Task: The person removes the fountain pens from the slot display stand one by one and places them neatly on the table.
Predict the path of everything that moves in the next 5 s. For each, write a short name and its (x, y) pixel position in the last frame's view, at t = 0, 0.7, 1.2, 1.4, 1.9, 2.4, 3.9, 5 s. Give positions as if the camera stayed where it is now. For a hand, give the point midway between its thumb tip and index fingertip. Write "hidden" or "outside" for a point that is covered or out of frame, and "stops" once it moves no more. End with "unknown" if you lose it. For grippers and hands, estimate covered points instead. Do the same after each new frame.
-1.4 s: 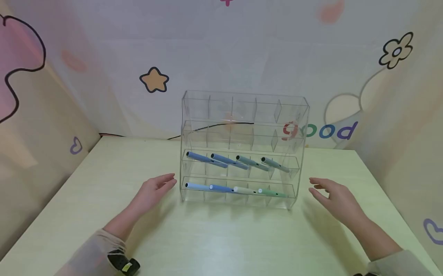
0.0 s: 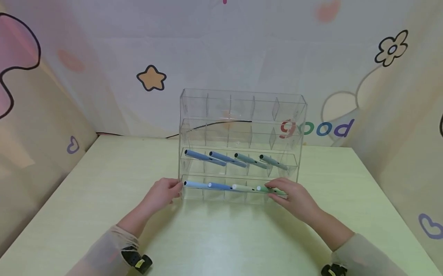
green fountain pen: (271, 191) (271, 187) (280, 183) (280, 179) (287, 175) (294, 174) (311, 181) (305, 188)
right hand: (267, 189) (269, 184) (275, 181) (279, 180) (284, 175) (292, 173) (308, 172) (301, 174)

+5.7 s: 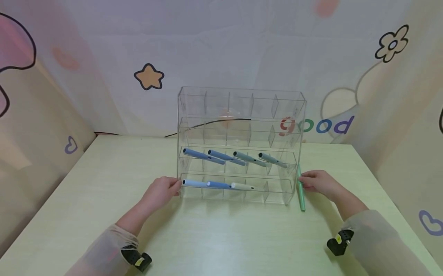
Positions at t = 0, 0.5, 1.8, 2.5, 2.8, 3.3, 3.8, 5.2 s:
green fountain pen: (300, 189) (298, 191) (290, 189) stops
right hand: (295, 175) (293, 176) (290, 175) (298, 174) (302, 171) (304, 169) (292, 172) (247, 183)

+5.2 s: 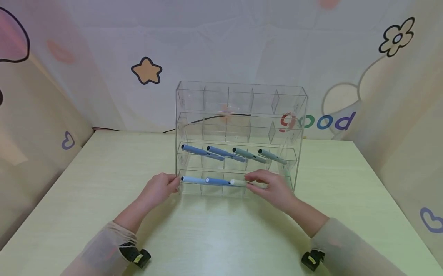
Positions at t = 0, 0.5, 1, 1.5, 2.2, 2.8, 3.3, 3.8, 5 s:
pale mint fountain pen: (245, 183) (246, 184) (248, 180) (250, 177) (255, 175) (271, 173) (287, 175) (300, 175) (307, 181)
right hand: (246, 180) (243, 181) (245, 179) (250, 177) (254, 175) (268, 174) (285, 174) (297, 169) (301, 166)

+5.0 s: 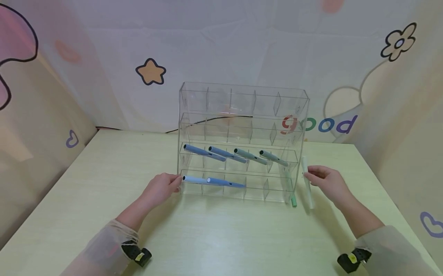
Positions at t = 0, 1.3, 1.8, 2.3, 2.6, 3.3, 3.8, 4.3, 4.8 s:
pale mint fountain pen: (307, 183) (302, 190) (301, 190) (300, 190) (298, 189) stops
right hand: (302, 168) (296, 174) (297, 174) (296, 175) (295, 174) (294, 174) (294, 174) (295, 170) (302, 165)

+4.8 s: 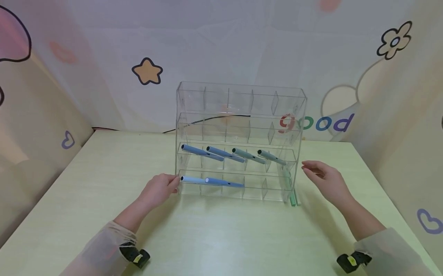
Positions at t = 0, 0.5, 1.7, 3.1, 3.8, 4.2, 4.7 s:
right hand: (300, 164) (300, 165) (270, 173) (249, 175) (242, 177) (238, 177) (232, 178)

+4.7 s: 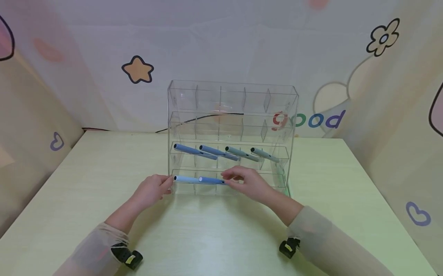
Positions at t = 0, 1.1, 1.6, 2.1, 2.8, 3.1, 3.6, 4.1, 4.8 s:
blue fountain pen with white cap end: (216, 181) (215, 181) (215, 181) (214, 178) (216, 173) (221, 169) (238, 166) (262, 169) (290, 168)
right hand: (225, 176) (216, 178) (215, 179) (215, 177) (219, 173) (224, 170) (240, 166) (259, 165) (285, 160)

